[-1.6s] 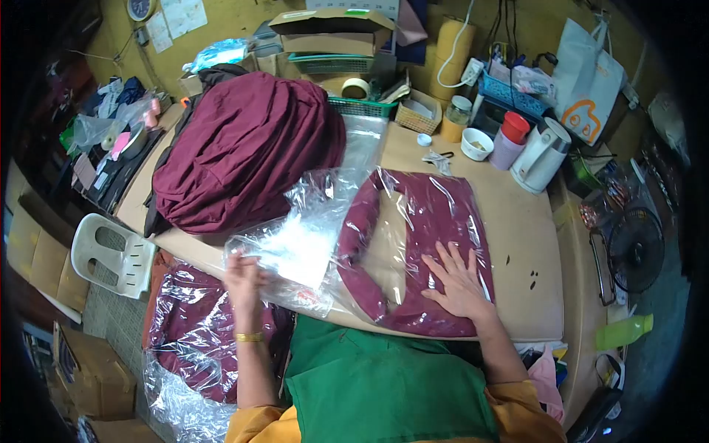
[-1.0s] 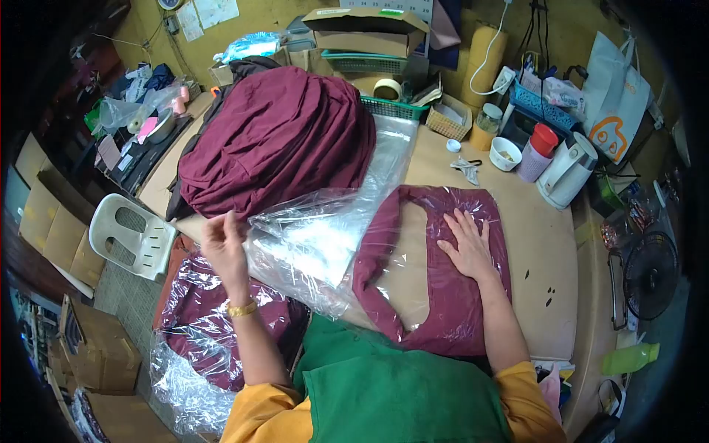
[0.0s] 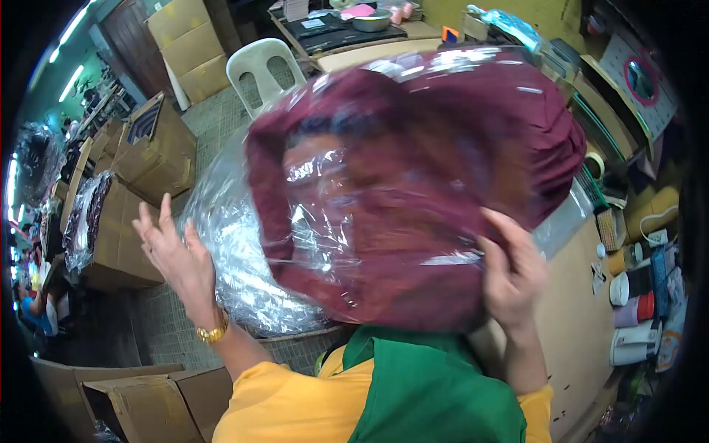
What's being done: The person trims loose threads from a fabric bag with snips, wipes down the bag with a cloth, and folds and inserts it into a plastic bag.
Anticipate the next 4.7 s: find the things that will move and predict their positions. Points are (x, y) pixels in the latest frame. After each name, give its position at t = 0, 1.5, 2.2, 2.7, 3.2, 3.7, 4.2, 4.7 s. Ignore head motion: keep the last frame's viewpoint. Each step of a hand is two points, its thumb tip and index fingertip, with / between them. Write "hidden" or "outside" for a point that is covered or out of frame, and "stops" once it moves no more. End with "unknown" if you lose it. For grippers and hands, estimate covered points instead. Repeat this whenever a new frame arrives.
maroon fabric bag in clear plastic sleeve: (382, 199) (335, 206) (350, 227) (346, 223) (349, 231) (350, 212) (344, 222) (345, 233)
left hand: (190, 219)/(170, 194) (314, 205)/(305, 183) (365, 204)/(358, 181) (353, 186)/(346, 171) (360, 177)/(351, 173) (351, 185)/(349, 159) (336, 216)/(330, 201) (335, 219)/(331, 204)
right hand: (485, 240)/(490, 214) (344, 227)/(354, 193) (359, 291)/(363, 258) (357, 295)/(362, 254) unknown

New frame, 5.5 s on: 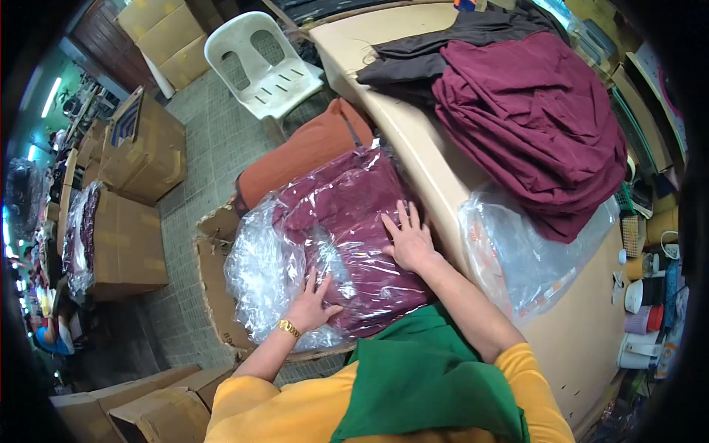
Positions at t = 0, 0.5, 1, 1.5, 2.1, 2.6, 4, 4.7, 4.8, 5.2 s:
maroon fabric bag in clear plastic sleeve: (341, 244) (336, 253) (343, 261) (421, 303) stops
maroon fabric bag with dark lining: (532, 120) (532, 120) (532, 120) (532, 120) (568, 106) (543, 200) (547, 341) (541, 343) (537, 339) (536, 342)
black thread snips: hidden hidden hidden (642, 318) (620, 284) (620, 296) hidden (612, 340) (607, 340) (608, 350)
left hand: (339, 310)/(327, 275) (270, 246)/(253, 222) (244, 274)/(222, 262) (560, 170)/(568, 140) (585, 40)/(573, 39) (596, 332)/(601, 325) (550, 324)/(553, 292) (582, 325)/(586, 316) (578, 328)/(584, 312) (572, 311)/(571, 306)
right hand: (384, 251)/(387, 216) (374, 322)/(374, 278) (382, 333)/(375, 291) (538, 350)/(545, 321) (617, 287)/(619, 282) (614, 299)/(616, 295) (605, 385)/(608, 380) (596, 314)/(588, 315) (590, 313)/(581, 315) (588, 322)/(590, 319)

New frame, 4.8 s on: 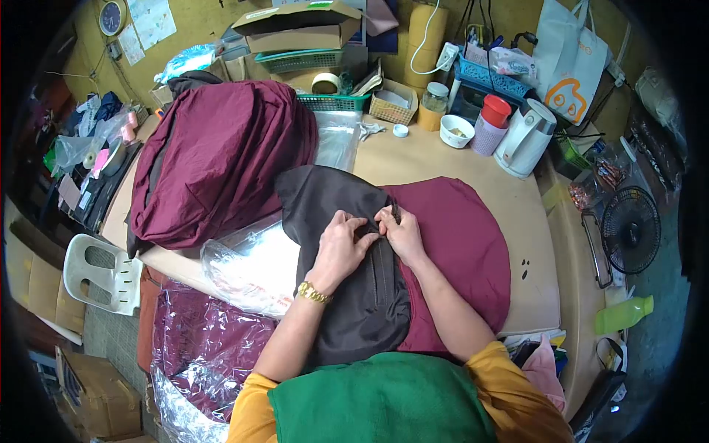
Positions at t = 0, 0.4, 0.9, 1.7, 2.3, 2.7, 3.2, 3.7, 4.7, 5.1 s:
maroon fabric bag with dark lining: (401, 268) (401, 272) (403, 274) (403, 276) (425, 261) (427, 265) (429, 269) (425, 271) (432, 271) (431, 265)
black thread snips: (395, 212) (387, 223) (377, 230) (375, 235) (383, 196) (379, 208) (372, 228) (361, 231) (391, 222) (466, 152)
left hand: (373, 236)/(363, 222) (361, 232)/(355, 230) (359, 231)/(353, 231) (359, 227)/(352, 230) (311, 200)/(283, 187) (323, 266)/(323, 228) (187, 253)/(213, 256) unknown
right hand: (381, 211)/(377, 222) (375, 222)/(381, 215) (376, 238)/(384, 230) (372, 239)/(383, 231) (368, 201)/(375, 196) (335, 217)/(333, 208) (354, 232)/(366, 234) (353, 230)/(357, 229) (377, 217)/(389, 223) (445, 144)/(439, 146)

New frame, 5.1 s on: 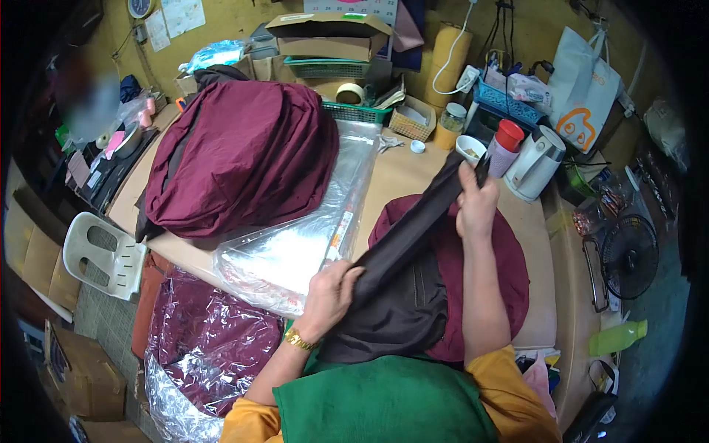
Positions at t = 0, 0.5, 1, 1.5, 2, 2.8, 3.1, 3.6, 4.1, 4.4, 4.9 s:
maroon fabric bag with dark lining: (438, 277) (437, 253) (449, 250) (452, 252) (451, 251) (447, 251) (444, 247) (443, 250) (443, 249) (438, 245) (444, 248)
black thread snips: (483, 172) (440, 199) (396, 226) (399, 236) (387, 239) (346, 272) (399, 253) (374, 263) (343, 254) (340, 262) (353, 256)
left hand: (366, 271)/(356, 276) (343, 269)/(341, 277) (305, 296)/(307, 302) (321, 264)/(331, 260) (327, 267)/(338, 265) (329, 275)/(336, 282) (276, 263)/(279, 268) (251, 264)/(256, 263) (253, 266)/(261, 274) (254, 264)/(261, 270) (261, 260)/(266, 235)
right hand: (465, 163)/(458, 164) (391, 167)/(383, 164) (382, 220)/(389, 235) (385, 228)/(392, 239) (375, 236)/(385, 232) (358, 281)/(366, 275) (379, 253)/(395, 239) (373, 271)/(372, 253) (348, 261)/(349, 252) (347, 266)/(342, 253) (347, 262)/(350, 248)

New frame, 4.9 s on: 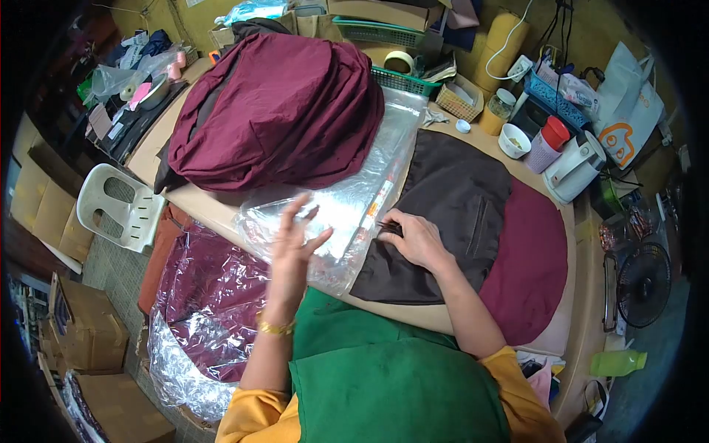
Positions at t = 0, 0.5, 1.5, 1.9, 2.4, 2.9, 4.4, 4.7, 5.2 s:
maroon fabric bag with dark lining: (485, 235) (503, 242) (470, 230) (459, 242) (462, 252) (459, 252) (410, 200) (422, 230) (423, 251)
black thread snips: (390, 228) (451, 198) (463, 176) (468, 166) (444, 193) hidden (508, 173) stops
left hand: (298, 221)/(304, 195) (324, 251)/(325, 257) (343, 254)/(339, 234) (383, 301)/(397, 303) (381, 310)/(390, 309) (314, 276)/(267, 224) (456, 297)/(467, 268) (406, 250)/(416, 240) (457, 315)/(489, 270)
right hand: (384, 234)/(388, 220) (440, 190)/(441, 201) (374, 177)/(380, 194) (455, 176)/(465, 174) (438, 196)/(449, 197) (429, 200)/(436, 204) (457, 282)/(467, 249) (461, 287)/(469, 282) (463, 278)/(458, 259)

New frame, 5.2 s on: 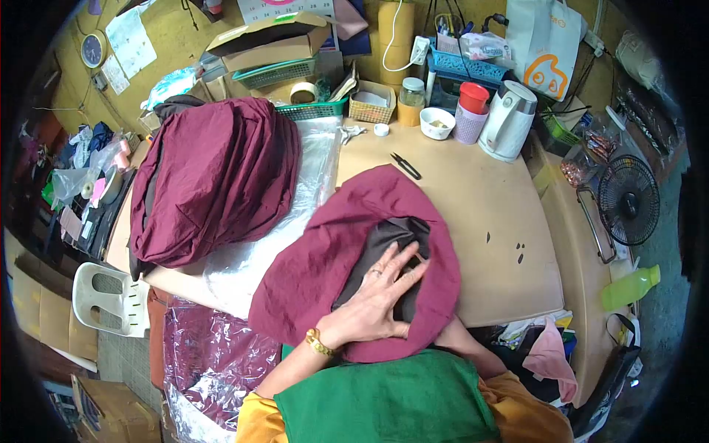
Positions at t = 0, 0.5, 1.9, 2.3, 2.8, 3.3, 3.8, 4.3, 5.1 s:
maroon fabric bag with dark lining: (357, 266) (340, 259) (338, 233) (319, 202) (354, 232) (354, 244) (349, 239) (351, 244) (355, 256)
left hand: (406, 316)/(420, 264) (322, 256)/(323, 236) (393, 307)/(402, 289) (338, 274)/(326, 249) (322, 261)/(311, 260) (343, 280)/(337, 271) (354, 288)/(350, 281) (360, 268)/(361, 250) (350, 322)/(342, 304)
right hand: (411, 276)/(402, 260) (396, 284)/(406, 256) (350, 250)/(353, 214) (353, 212)/(366, 175) (398, 223)/(404, 193) (357, 300)/(356, 279) (361, 315)/(360, 286) (357, 323)/(355, 291) (392, 312)/(394, 302)

